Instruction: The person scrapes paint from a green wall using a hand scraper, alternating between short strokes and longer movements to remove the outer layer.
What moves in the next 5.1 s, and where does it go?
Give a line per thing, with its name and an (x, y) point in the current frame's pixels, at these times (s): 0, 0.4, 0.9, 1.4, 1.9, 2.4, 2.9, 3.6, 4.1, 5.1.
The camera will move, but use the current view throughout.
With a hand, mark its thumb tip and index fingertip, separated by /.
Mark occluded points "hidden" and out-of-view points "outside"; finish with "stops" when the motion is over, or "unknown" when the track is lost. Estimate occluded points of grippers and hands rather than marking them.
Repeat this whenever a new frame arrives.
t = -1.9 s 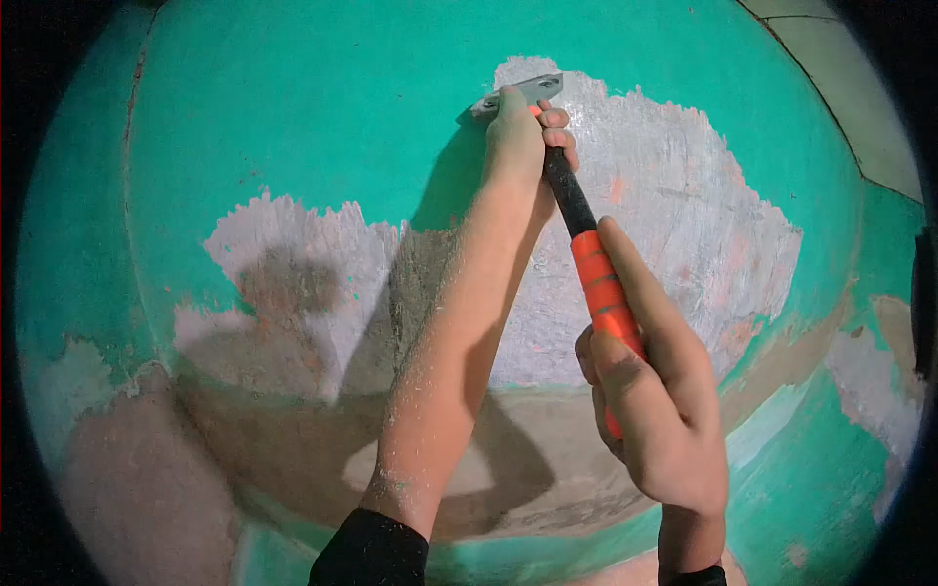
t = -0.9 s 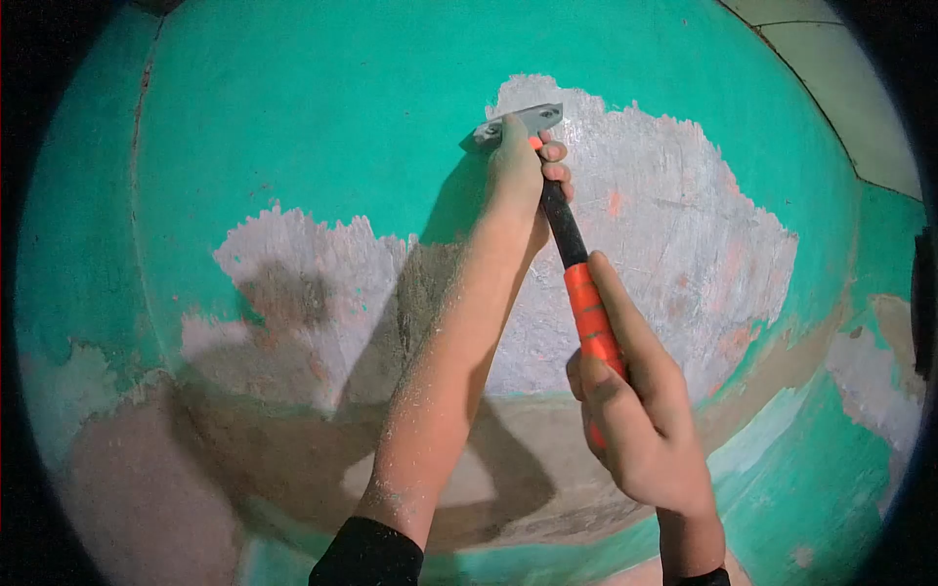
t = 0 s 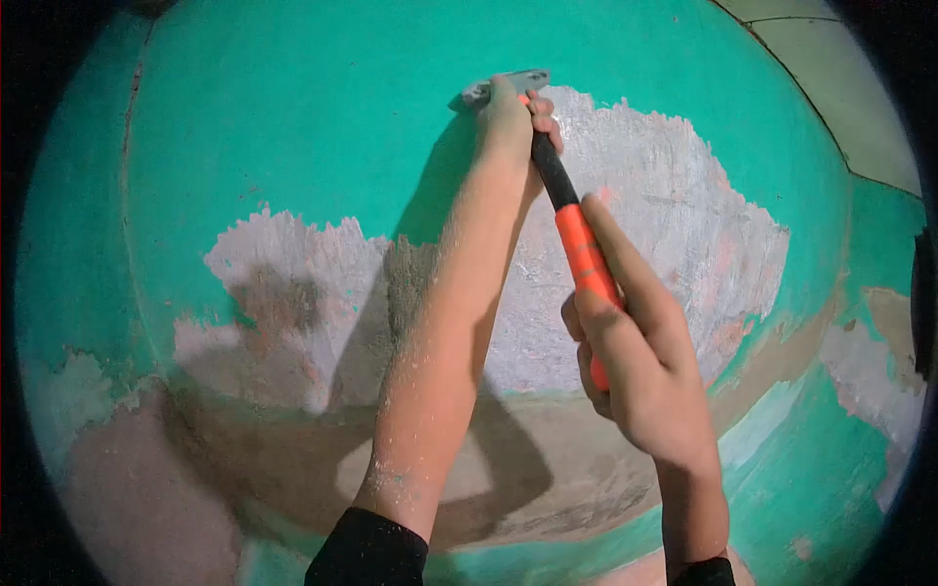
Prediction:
paint scraper with orange and black handle: (558, 185) (571, 205) (574, 188) (571, 160) (574, 166) (563, 173) (563, 229) (524, 410) (522, 399) (538, 387)
left hand: (502, 75)/(531, 94) (516, 97)/(534, 116) (513, 77)/(541, 99) (512, 67)/(541, 88) (514, 69)/(547, 89) (507, 73)/(540, 92) (511, 101)/(543, 127) (496, 301)/(534, 319) (498, 287)/(534, 308) (508, 272)/(543, 295)
right hand: (600, 315)/(592, 236) (620, 323)/(607, 228) (624, 297)/(608, 209) (634, 276)/(608, 195) (635, 282)/(614, 201) (615, 288)/(602, 208) (591, 339)/(596, 264) (533, 498)/(541, 454) (535, 490)/(547, 447) (554, 481)/(561, 437)

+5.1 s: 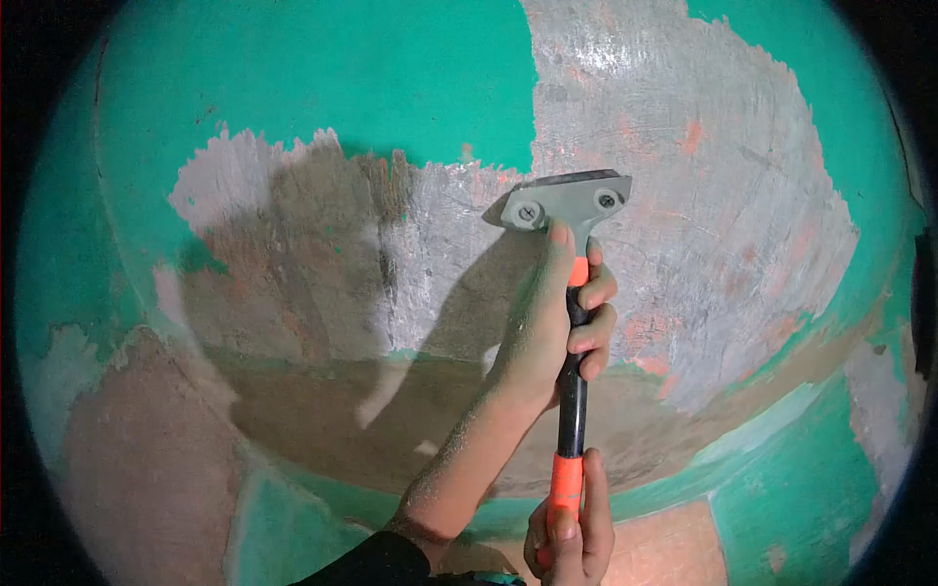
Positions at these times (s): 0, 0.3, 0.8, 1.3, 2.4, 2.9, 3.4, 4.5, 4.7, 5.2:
paint scraper with orange and black handle: (572, 401) (585, 400) (577, 396) (567, 402) (586, 402) (595, 399) (599, 387) (602, 380) (603, 395) (601, 384)
left hand: (553, 223)/(600, 262) (557, 218)/(604, 260) (552, 210)/(601, 254) (548, 217)/(595, 261) (560, 215)/(608, 258) (563, 209)/(611, 253) (555, 176)/(610, 223) (579, 175)/(618, 220) (580, 185)/(624, 229) (579, 176)/(619, 221)
right hand: (566, 521)/(587, 457) (582, 520)/(603, 451) (564, 524)/(596, 451) (546, 523)/(593, 456) (573, 515)/(610, 442) (577, 517)/(614, 440) (585, 519)/(623, 431) (582, 514)/(621, 428) (587, 520)/(627, 435) (580, 515)/(626, 429)

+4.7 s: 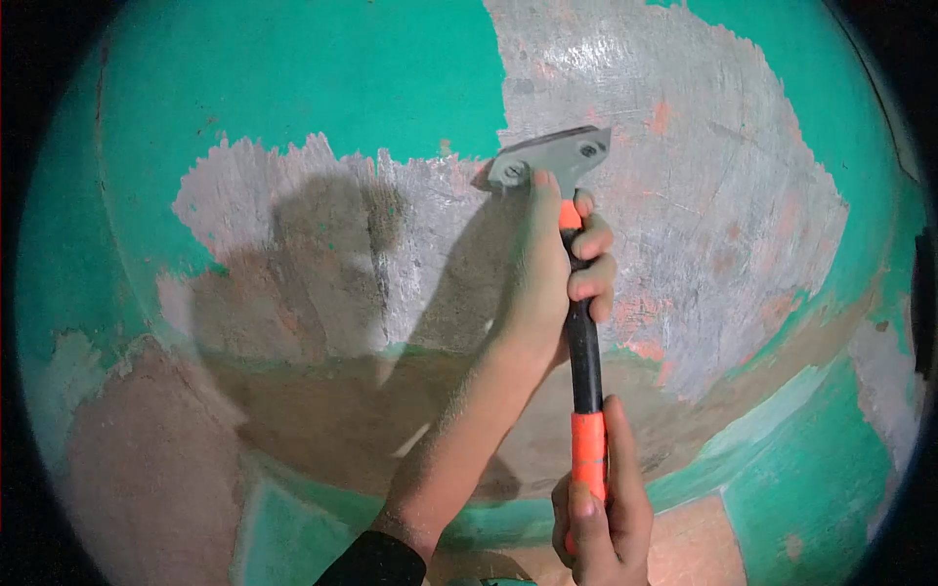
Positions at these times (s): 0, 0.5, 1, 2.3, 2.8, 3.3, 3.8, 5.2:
paint scraper with orange and black handle: (585, 359) (581, 346) (583, 323) (586, 329) (585, 270) (591, 284) (598, 303) (604, 237)
left hand: (546, 163)/(592, 201) (544, 154)/(586, 193) (535, 124)/(582, 160) (524, 124)/(581, 170) (507, 64)/(569, 105) (518, 83)/(570, 123) (532, 88)/(581, 126) (533, 45)/(574, 70)
right hand: (580, 489)/(617, 405) (572, 485)/(614, 397) (582, 475)/(620, 376) (591, 472)/(628, 367) (586, 449)/(629, 333) (595, 463)/(636, 341) (602, 470)/(641, 347) (615, 437)/(645, 299)

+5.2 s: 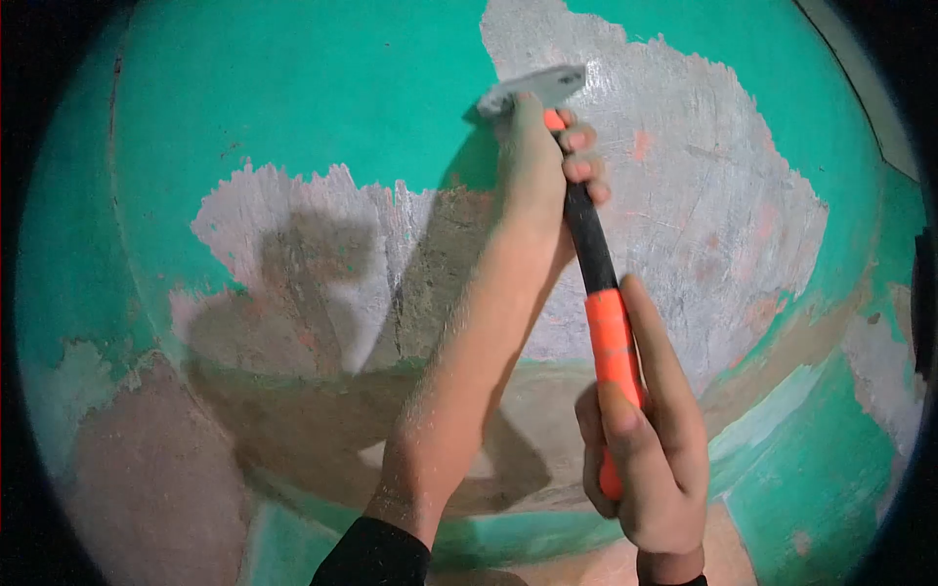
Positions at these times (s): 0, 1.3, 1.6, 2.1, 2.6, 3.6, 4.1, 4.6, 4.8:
paint scraper with orange and black handle: (592, 252) (584, 194) (595, 202) (581, 193) (584, 204) (564, 191) (558, 154) (535, 170) (535, 182)
left hand: (532, 93)/(566, 115) (508, 57)/(548, 78) (525, 62)/(554, 80) (501, 52)/(544, 73) (510, 65)/(547, 84) (500, 48)/(535, 73) (491, 28)/(531, 49) (490, 32)/(530, 57) (488, 33)/(527, 60)
right hand: (611, 397)/(627, 299) (618, 372)/(626, 261) (627, 373)/(636, 257) (612, 359)/(625, 244) (628, 363)/(632, 243) (615, 381)/(608, 255) (600, 340)/(601, 211) (544, 367)/(571, 217) (548, 362)/(576, 221)

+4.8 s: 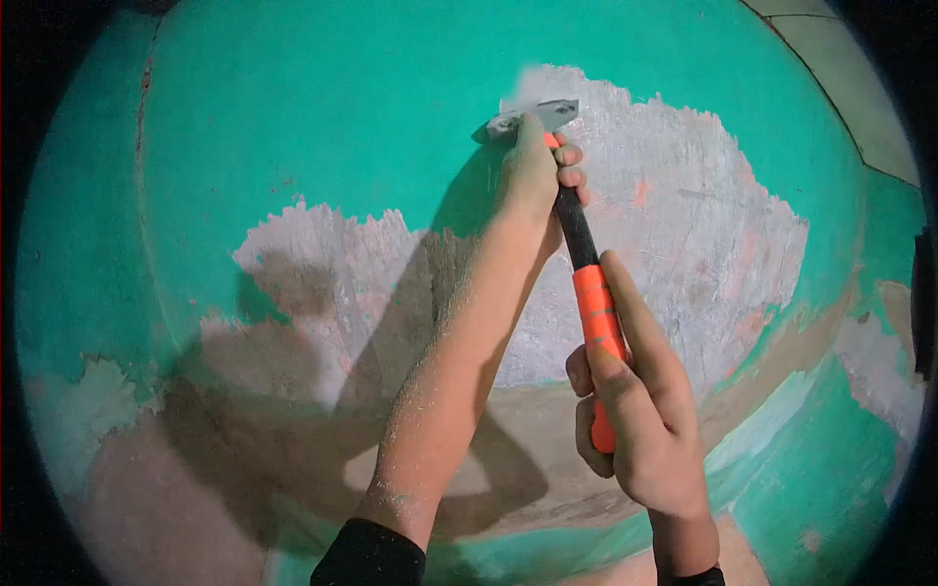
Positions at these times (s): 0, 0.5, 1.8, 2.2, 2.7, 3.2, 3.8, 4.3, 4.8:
paint scraper with orange and black handle: (579, 239) (584, 225) (591, 173) (602, 192) (605, 177) (593, 160) (597, 160) (597, 178) (609, 187)
left hand: (531, 107)/(561, 133) (540, 107)/(572, 132) (550, 72)/(565, 87) (565, 86)/(572, 101) (562, 78)/(573, 92) (550, 62)/(565, 79) (559, 71)/(565, 86) (566, 82)/(575, 94) (578, 84)/(588, 101)
right hand: (609, 355)/(613, 268) (614, 345)/(616, 265) (634, 287)/(626, 218) (650, 293)/(632, 228) (665, 288)/(642, 218) (643, 270)/(628, 207) (652, 263)/(632, 196) (644, 284)/(631, 216) (651, 283)/(638, 216)

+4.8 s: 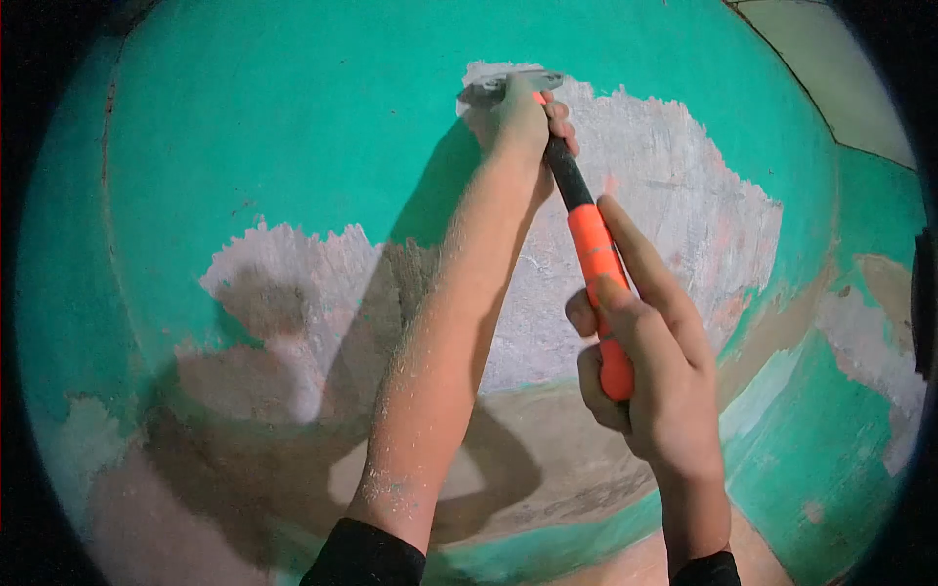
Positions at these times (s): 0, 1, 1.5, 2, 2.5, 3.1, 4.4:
paint scraper with orange and black handle: (572, 186) (569, 158) (572, 256) (543, 404) (558, 380) (570, 371) (576, 374)
left hand: (536, 81)/(547, 97) (528, 63)/(541, 78) (519, 123)/(548, 154) (502, 292)/(539, 318) (508, 266)/(549, 289) (516, 261)/(554, 282) (526, 259)/(564, 282)
right hand: (619, 288)/(603, 215) (622, 262)/(603, 195) (607, 363)/(608, 287) (549, 499)/(567, 445) (577, 474)/(591, 430) (595, 473)/(597, 433) (600, 471)/(604, 421)

